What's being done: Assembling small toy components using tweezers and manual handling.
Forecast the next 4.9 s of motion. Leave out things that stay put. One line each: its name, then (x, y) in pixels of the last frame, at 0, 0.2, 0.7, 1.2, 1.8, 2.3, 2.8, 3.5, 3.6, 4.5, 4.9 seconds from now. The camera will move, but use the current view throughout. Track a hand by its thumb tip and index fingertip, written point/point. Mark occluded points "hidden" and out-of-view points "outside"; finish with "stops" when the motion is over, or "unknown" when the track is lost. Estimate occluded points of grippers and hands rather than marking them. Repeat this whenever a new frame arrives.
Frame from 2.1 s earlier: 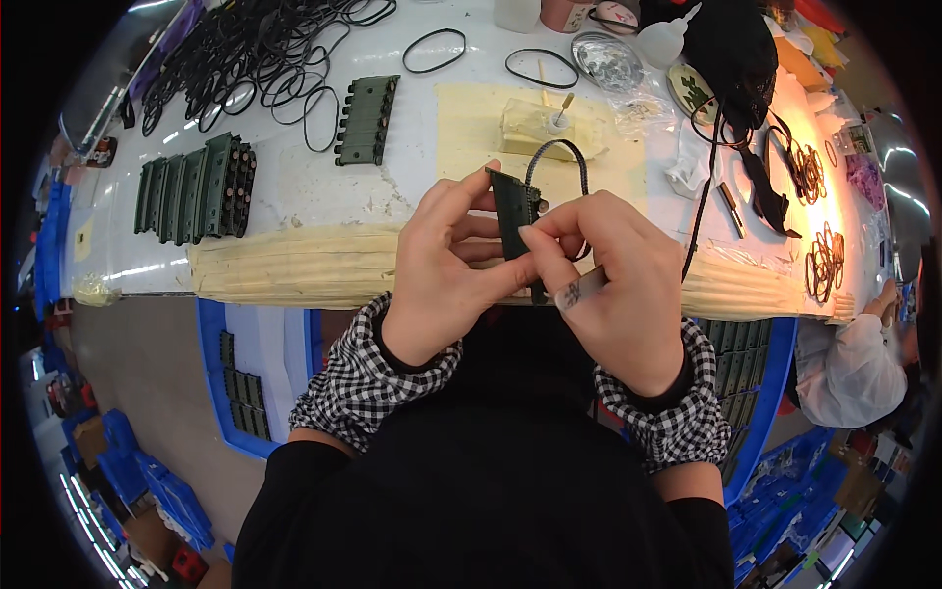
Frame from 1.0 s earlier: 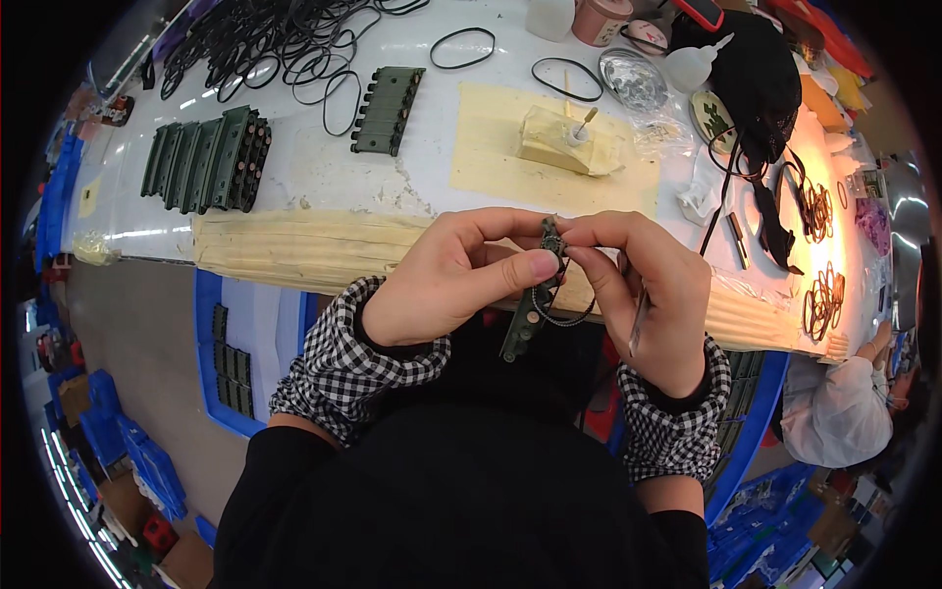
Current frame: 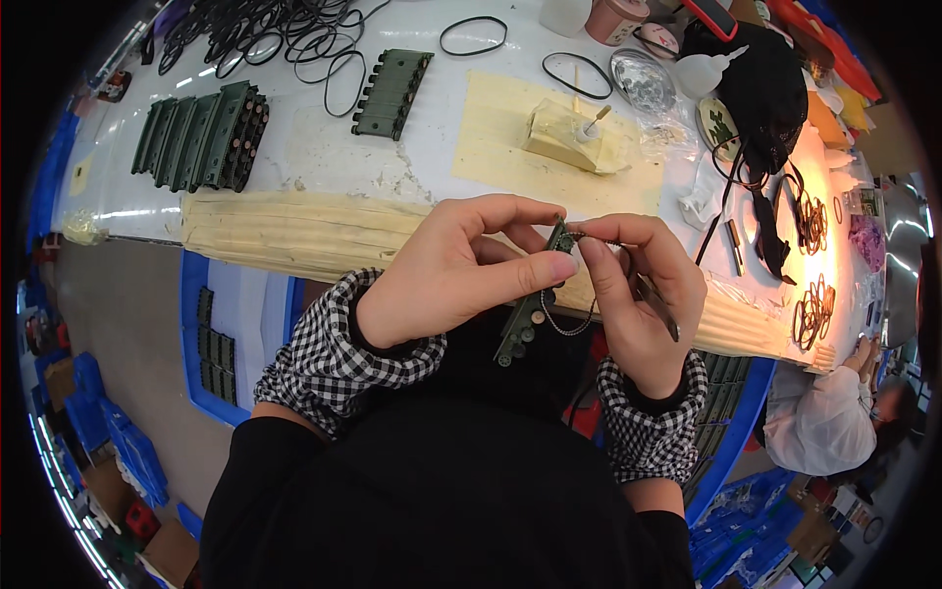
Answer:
green toy tank chassis: (534, 297) (526, 304) (523, 319) (523, 324) (530, 323) (542, 292) (539, 291) (532, 317) (526, 323) (526, 326) (531, 320)
black rubber track loop: (567, 306) (563, 307) (559, 315) (558, 319) (564, 319) (588, 255) (578, 258) (562, 319) stops
metal tweezers: (656, 303) (650, 307) (633, 326) (615, 340) (629, 344) (612, 368) (559, 387) (652, 314) (653, 320) (635, 347) (639, 339)
left hand: (554, 268)/(561, 221) (554, 286)/(565, 234) (555, 299)/(571, 246) (557, 302)/(575, 254) (560, 300)/(579, 253) (559, 262)/(571, 209) (557, 259)/(567, 213) (559, 295)/(577, 231) (560, 300)/(580, 253) (560, 304)/(583, 263) (562, 293)/(581, 257)
right hand: (583, 244)/(587, 230) (582, 253)/(589, 239) (579, 258)/(586, 250) (576, 269)/(580, 259) (586, 277)/(588, 267) (556, 310)/(584, 284) (529, 324)/(544, 309) (583, 263)/(585, 247) (589, 267)/(590, 253) (585, 277)/(589, 270) (590, 276)/(593, 266)

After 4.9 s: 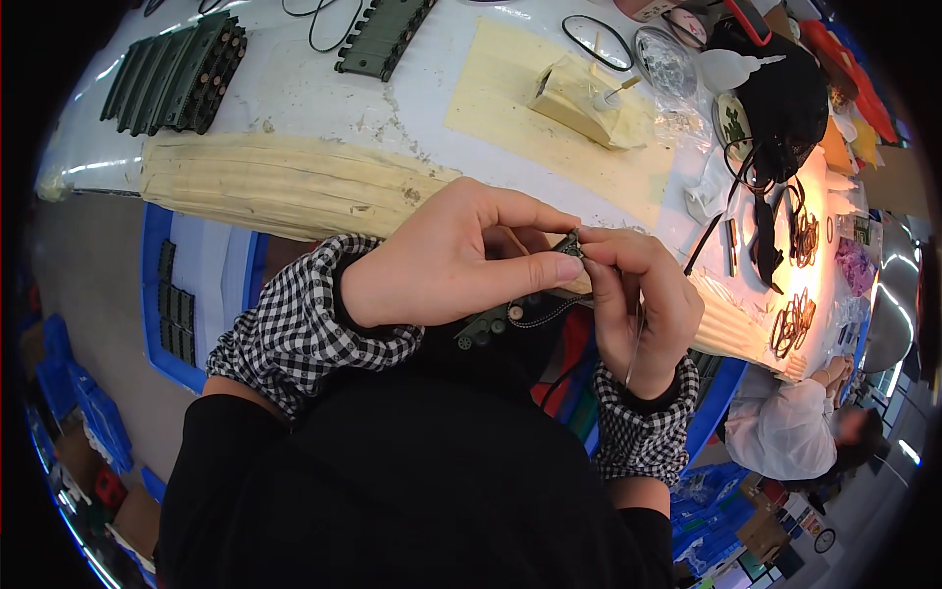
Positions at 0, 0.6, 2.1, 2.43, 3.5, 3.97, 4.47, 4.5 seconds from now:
green toy tank chassis: (520, 299) (524, 296) (522, 294) (524, 288) (531, 273) (529, 280) stops
metal tweezers: (637, 333) (639, 328) (624, 337) (619, 332) (622, 318) (614, 324) (628, 310) (629, 310)
left hand: (558, 272)/(581, 234) (555, 278)/(583, 220) (558, 264)/(580, 223) (556, 258)/(572, 214) (551, 243)/(573, 193) (552, 254)/(567, 201) stops
right hand: (590, 258)/(596, 247) (585, 257)/(593, 241) (585, 254)/(594, 246) (577, 253)/(586, 245) (576, 243)/(582, 225) stops

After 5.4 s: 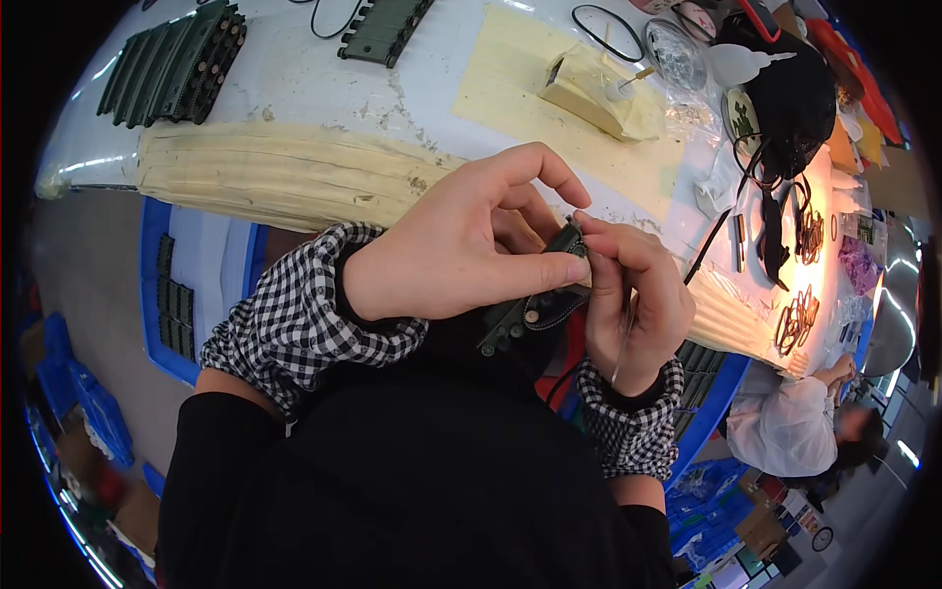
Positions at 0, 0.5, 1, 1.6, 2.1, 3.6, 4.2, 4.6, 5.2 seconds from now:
green toy tank chassis: (536, 297) (538, 290) (539, 276) (537, 220) (543, 215) (546, 224) (542, 225) (538, 225) (541, 235)
black rubber track loop: (558, 305) (560, 300) (560, 291) (566, 219) (562, 223) (553, 231) (548, 230) (545, 232) (548, 239)
metal tweezers: (627, 327) (626, 331) (620, 330) (608, 337) (595, 372) (541, 398) (607, 315) (598, 326) (624, 294)
left hand: (572, 274)/(578, 210) (565, 257)/(585, 210) (566, 236)/(581, 207) (551, 173)/(553, 149) (558, 171)/(560, 147) (562, 184)/(566, 158) (548, 183)/(558, 156) (548, 184)/(557, 153) (557, 196)/(540, 113)
right hand: (590, 238)/(599, 238) (589, 242)/(597, 234) (585, 246)/(591, 227) (553, 283)/(570, 282) (544, 295)/(560, 286) (534, 311)/(537, 306) (543, 284)/(538, 290) (537, 294)/(532, 300) (548, 269)/(543, 274)

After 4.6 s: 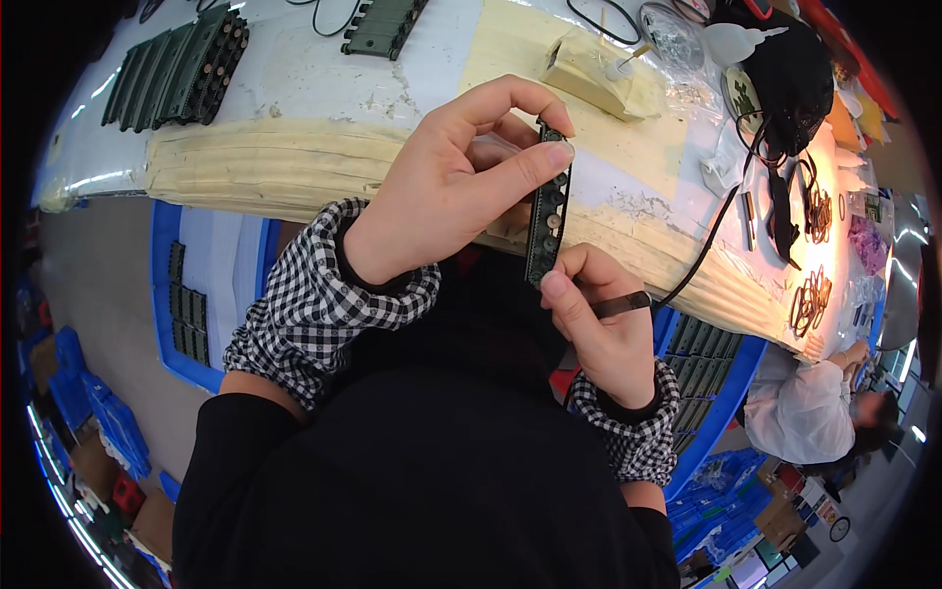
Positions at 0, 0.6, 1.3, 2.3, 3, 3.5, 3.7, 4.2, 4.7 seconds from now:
green toy tank chassis: (549, 206) (552, 214) (539, 192) (516, 266) (528, 217) (532, 216) (534, 215) (544, 200) (537, 193)
black rubber track loop: (556, 212) (559, 218) (546, 197) (519, 272) (532, 226) (531, 224) (532, 224) (540, 209) (533, 205)
metal tweezers: (614, 306) (638, 271) (623, 278) (677, 246) (670, 258) (656, 257) (655, 252) (650, 243) (639, 243)
left hand: (556, 164)/(563, 134) (565, 173)/(544, 96) (548, 140)/(512, 80) (558, 241)/(539, 226) (543, 230)/(565, 192) (544, 225)/(551, 194) (542, 223)/(545, 197) (542, 210)/(544, 181) (535, 205)/(530, 181)
right hand: (551, 275)/(546, 283) (560, 248)/(556, 255) (539, 266)/(545, 257) (593, 238)/(581, 217) (591, 222)/(587, 200) (580, 219)/(579, 202) (574, 218)/(571, 193) (577, 205)/(576, 181) (567, 203)/(563, 176)

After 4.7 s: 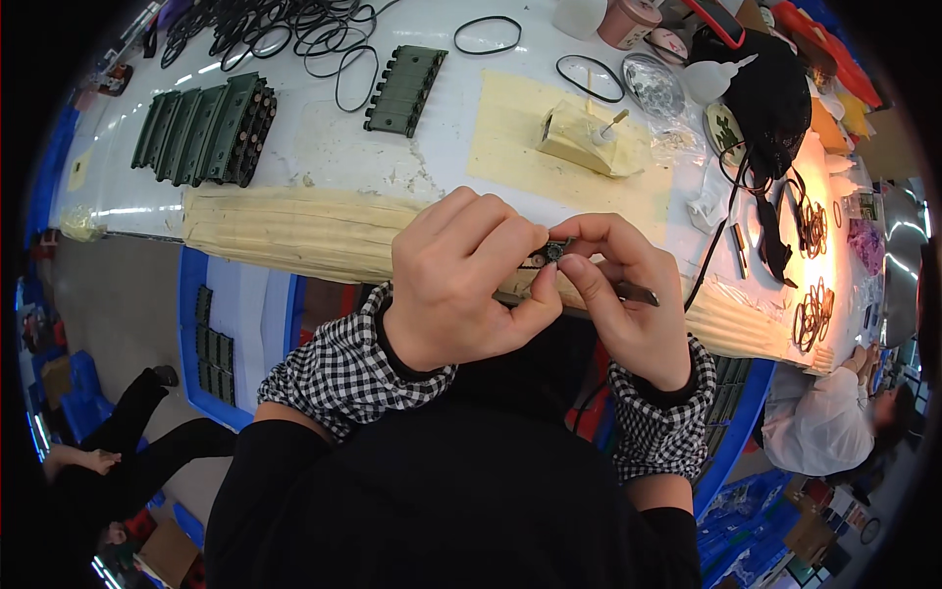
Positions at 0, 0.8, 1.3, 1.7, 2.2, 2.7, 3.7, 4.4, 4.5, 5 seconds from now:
green toy tank chassis: (537, 255) (547, 257) (549, 266) (558, 278) (556, 280) (538, 286) (535, 239) (533, 231) (546, 246) (550, 264)
black rubber track loop: (534, 265) (576, 279) (557, 269) (566, 281) (563, 282) (546, 291) (538, 245) (532, 240) (545, 256) (541, 274)
metal tweezers: (627, 290) (635, 280) (690, 300) (652, 296) (647, 299) (625, 321) (593, 334) (701, 315) (685, 279) (628, 255)
left hand: (536, 265)/(530, 247) (543, 225)/(549, 202) (545, 255)/(536, 173) (547, 263)/(551, 192) (553, 268)/(556, 195) (535, 267)/(549, 198) (545, 235)/(543, 205) (527, 240)/(536, 211) (535, 252)/(549, 225) (533, 272)/(550, 249)
right hand: (563, 261)/(559, 237) (565, 239)/(578, 181) (779, 332)/(656, 237) (597, 286)/(622, 242) (588, 279)/(606, 241) (577, 279)/(584, 257) (560, 270)/(573, 243) (670, 272)/(646, 241) (649, 245)/(630, 220) (571, 267)/(584, 255)

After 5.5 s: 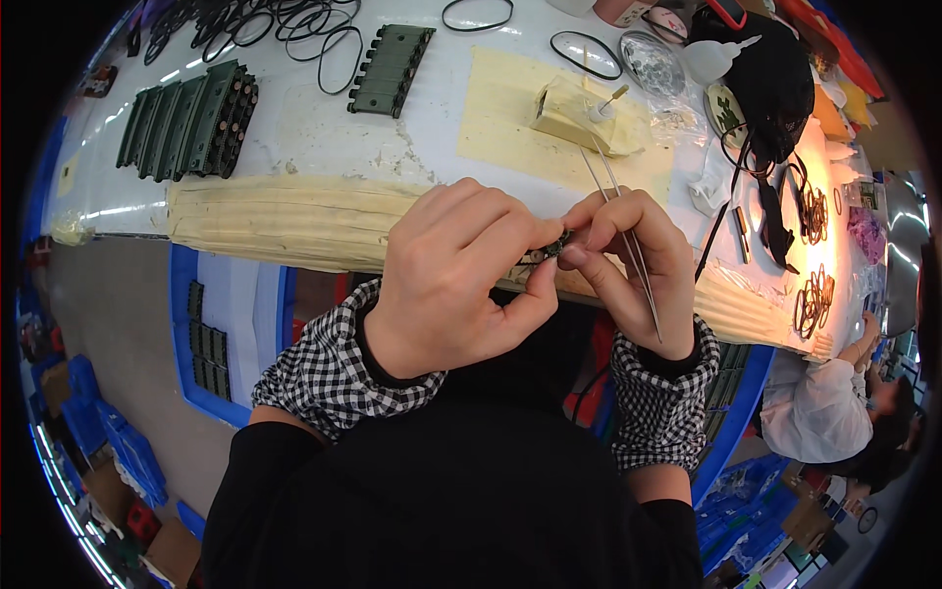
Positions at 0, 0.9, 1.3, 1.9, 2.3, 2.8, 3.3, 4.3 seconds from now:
green toy tank chassis: (543, 252) (523, 244) (534, 252) (523, 221) (535, 220) (537, 222) (535, 218) (528, 182)
black rubber track loop: (534, 261) (522, 254) (526, 262) (518, 235) (530, 236) (531, 239) (530, 236) (521, 197)
metal tweezers: (629, 241) (619, 251) (619, 253) (635, 282) (623, 319) (609, 338) (631, 301) (687, 278)
left hand: (524, 259)/(542, 234) (512, 259)/(524, 225) (515, 268)/(520, 237) (507, 245)/(512, 211) (520, 245)/(522, 213) (526, 246)/(523, 214) (522, 243)/(525, 216) (508, 204)/(518, 175)
right hand: (567, 253)/(587, 244) (555, 252)/(588, 253) (554, 262)/(588, 262) (602, 286)/(620, 227) (570, 293)/(583, 256) (557, 283)/(563, 255) (573, 268)/(581, 244) (645, 239)/(634, 222)

